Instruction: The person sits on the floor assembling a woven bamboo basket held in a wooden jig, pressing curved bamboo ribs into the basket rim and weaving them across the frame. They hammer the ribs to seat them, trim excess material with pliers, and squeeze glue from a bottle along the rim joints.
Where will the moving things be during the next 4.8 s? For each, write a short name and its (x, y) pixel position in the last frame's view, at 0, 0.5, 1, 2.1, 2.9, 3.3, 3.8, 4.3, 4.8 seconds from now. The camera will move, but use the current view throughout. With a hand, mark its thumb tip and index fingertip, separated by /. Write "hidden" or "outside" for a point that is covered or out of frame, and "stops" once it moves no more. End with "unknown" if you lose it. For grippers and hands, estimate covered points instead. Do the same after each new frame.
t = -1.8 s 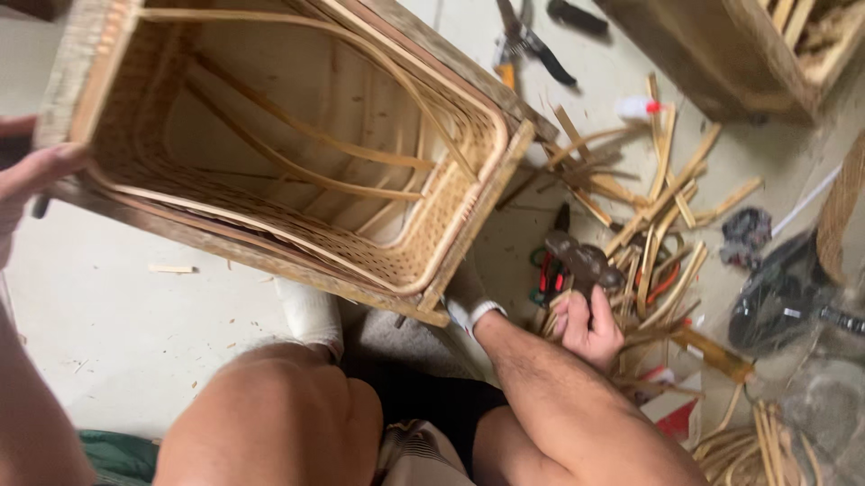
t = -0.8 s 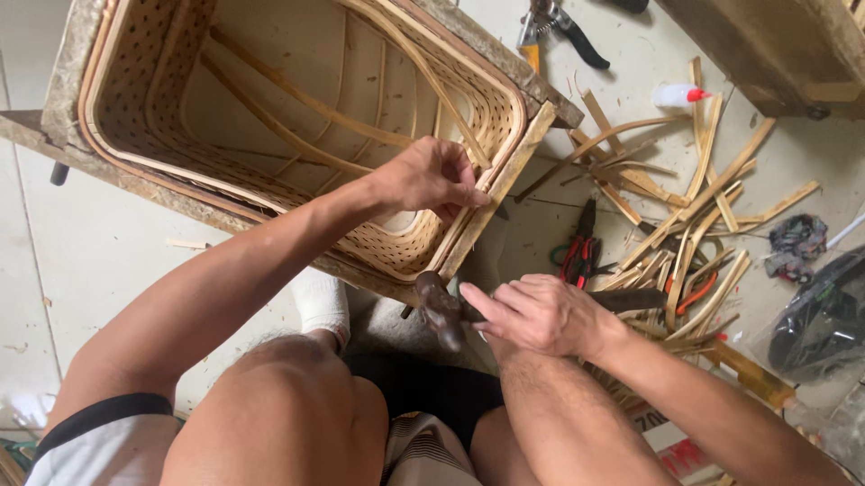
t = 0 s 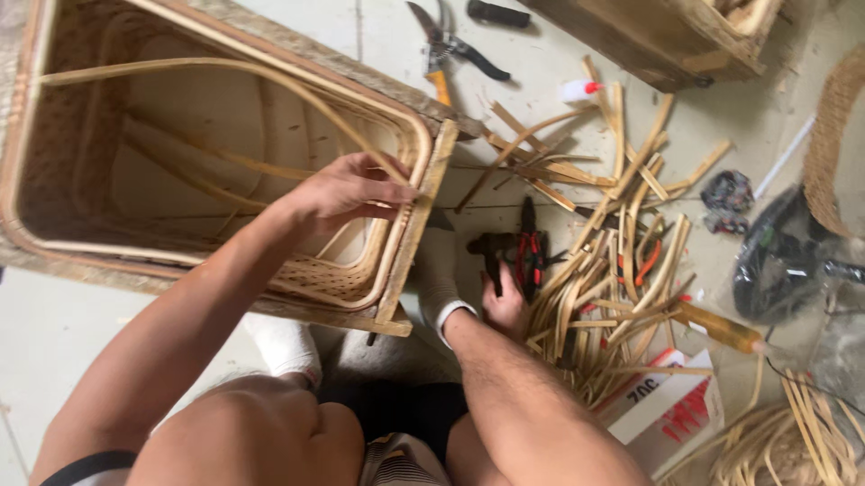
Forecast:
woven bamboo basket in wooden jig: (230, 155) (241, 162) (215, 158) (230, 151) (219, 156) (227, 155) (258, 178) (214, 164) (251, 161)
red-handled pliers: (528, 250) (530, 247) (615, 243) (376, 200) (707, 215) (554, 262) (501, 267) stops
curved bamboo rib: hidden hidden hidden hidden hidden hidden hidden (513, 143) (441, 92)
left hand: (407, 194)/(409, 180) (403, 194)/(401, 185) (377, 114)/(371, 82) (421, 87)/(431, 54) (342, 114)/(343, 69) (402, 249)/(390, 240) (364, 251)/(362, 234) (56, 191)/(6, 168) (61, 152)/outside
right hand: (484, 272)/(501, 254) (509, 272)/(541, 248) (617, 261)/(608, 267) (399, 225)/(382, 209) (675, 291)/(659, 256) (572, 297)/(563, 272) (489, 293)/(505, 281) (486, 197)/(472, 181) (410, 55)/outside

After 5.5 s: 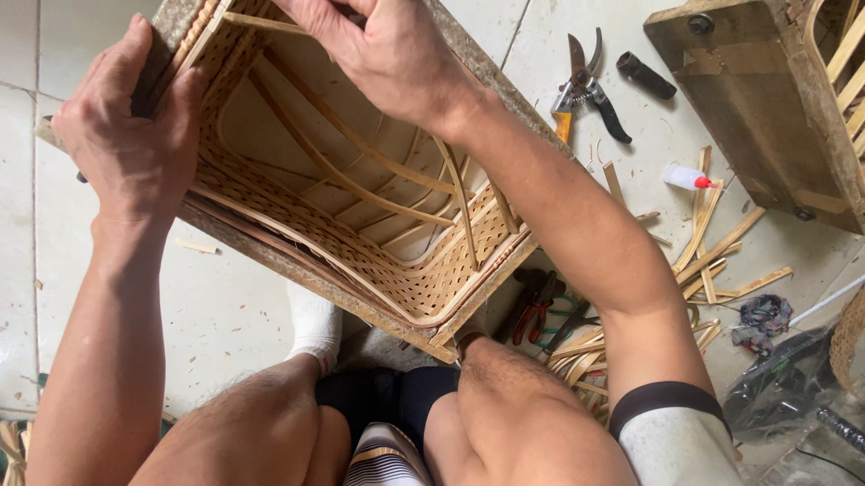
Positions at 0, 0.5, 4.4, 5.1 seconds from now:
woven bamboo basket in wooden jig: (345, 142) (350, 154) (327, 143) (362, 150)
curved bamboo rib: (453, 88) (381, 67) (404, 60) (404, 60)
curved bamboo rib: hidden hidden outside (384, 127)
left hand: (178, 88)/(146, 34) (181, 69)/(145, 26) (181, 118)/(149, 67) (173, 102)/(138, 52)
right hand: outside/(278, 19) (272, 39)/(250, 9) (859, 217)/outside (254, 60)/(232, 28)

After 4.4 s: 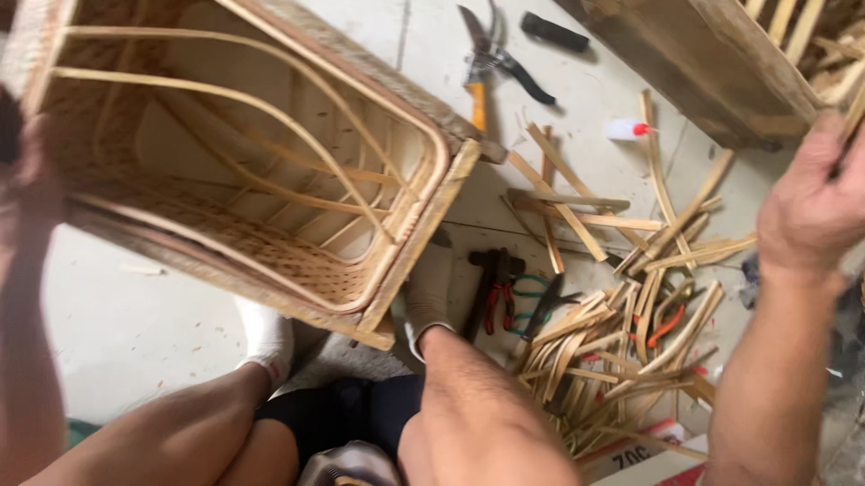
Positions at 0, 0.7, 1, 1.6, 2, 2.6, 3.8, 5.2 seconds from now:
woven bamboo basket in wooden jig: (243, 149) (259, 143) (266, 147) (242, 134) (242, 128) (280, 130) (299, 122) (287, 135)
curved bamboo rib: (852, 115) (241, 112) (245, 116) (263, 122) (265, 121) (247, 125) stops
left hand: (83, 140)/(42, 96) (67, 124)/(17, 79) (75, 126)/(33, 91) (76, 102)/(50, 38) (78, 100)/(58, 39) (77, 110)/(65, 68) (149, 236)/(161, 227) (166, 270)/(81, 266)
right hand: (792, 118)/(829, 79) (84, 55)/(67, 32) (89, 77)/(54, 39) (128, 104)/(110, 77) (119, 106)/(107, 81) (473, 228)/(496, 193) (498, 285)/(524, 278) (516, 315)/(530, 304)

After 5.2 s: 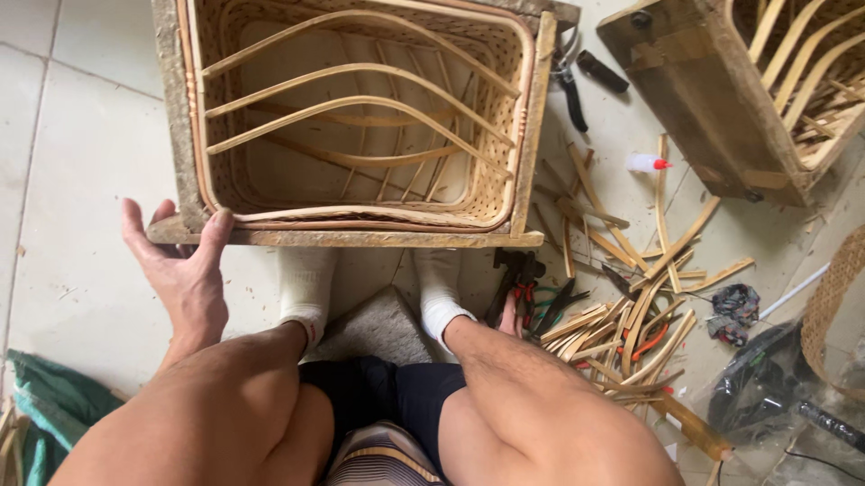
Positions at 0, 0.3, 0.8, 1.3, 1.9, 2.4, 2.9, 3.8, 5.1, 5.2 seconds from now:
woven bamboo basket in wooden jig: (358, 115) (364, 120) (363, 120) (381, 94) (378, 84) (359, 83) (377, 91) (336, 129) (330, 119) (330, 122)
dark metal hammer: (508, 285) (530, 288) (525, 282) (397, 266) (229, 200) (339, 129) (286, 8) (574, 90) (493, 309) (486, 304)
left hand: (224, 221)/(130, 204) (227, 219)/(133, 200) (222, 221)/(137, 198) (196, 206)/(198, 189) (172, 213)/(208, 194) (208, 167)/(125, 102) (238, 152)/(155, 65) (469, 54)/outside (366, 258)/(380, 222) (350, 259)/(380, 215)
right hand: (517, 320)/(531, 312) (525, 313)/(536, 304) (531, 310)/(535, 293) (440, 284)/(423, 248) (282, 225)/(261, 179) (387, 184)/(371, 143) (330, 72)/(315, 30) (565, 131)/(563, 111) (490, 359)/(500, 354) (476, 338)/(483, 334)

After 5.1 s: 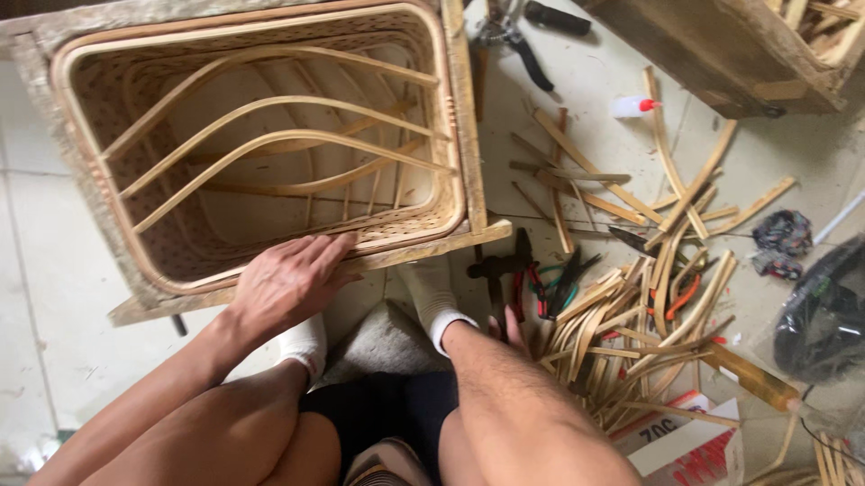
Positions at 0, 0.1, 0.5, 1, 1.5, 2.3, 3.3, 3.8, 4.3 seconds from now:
woven bamboo basket in wooden jig: (264, 149) (265, 152) (291, 156) (281, 149) (262, 142) (292, 139) (299, 130) (265, 143) hidden
left hand: (343, 276)/(347, 237) (327, 281)/(343, 230) (335, 283)/(340, 236) (356, 288)/(333, 205) (346, 176)/(282, 68) (459, 149)/(451, 145) (458, 145)/(457, 132) (306, 92)/(300, 65) unknown
right hand: (510, 343)/(520, 335) (492, 324)/(500, 318) (496, 311)/(496, 314) (563, 158)/(581, 131) (580, 141)/(594, 118) (545, 133)/(547, 119) (343, 138)/(368, 133) (603, 106)/(606, 104) (597, 161)/(599, 147)

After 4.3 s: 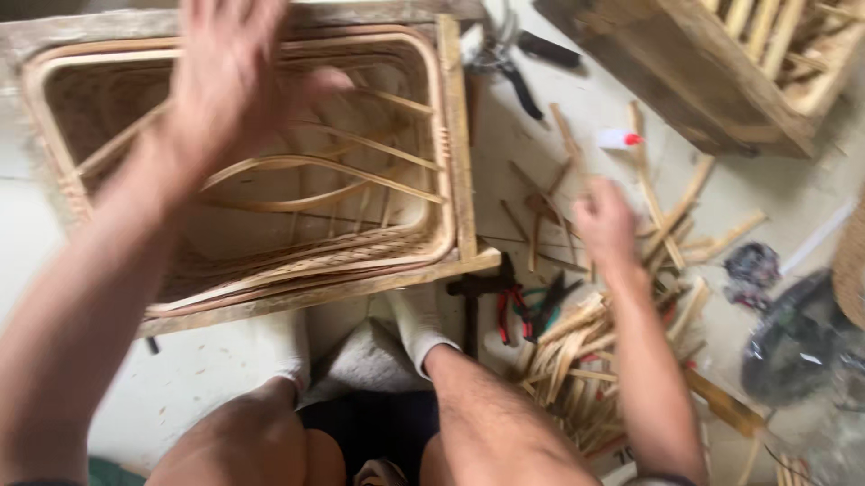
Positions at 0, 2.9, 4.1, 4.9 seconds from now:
red-handled pliers: (511, 302) (507, 301) (483, 128) (484, 114)
short bamboo strip: (578, 169) (430, 148) stops
right hand: (581, 192)/(584, 178) (497, 327)/(527, 300) (485, 149)/(459, 156) (497, 145)/(468, 148)

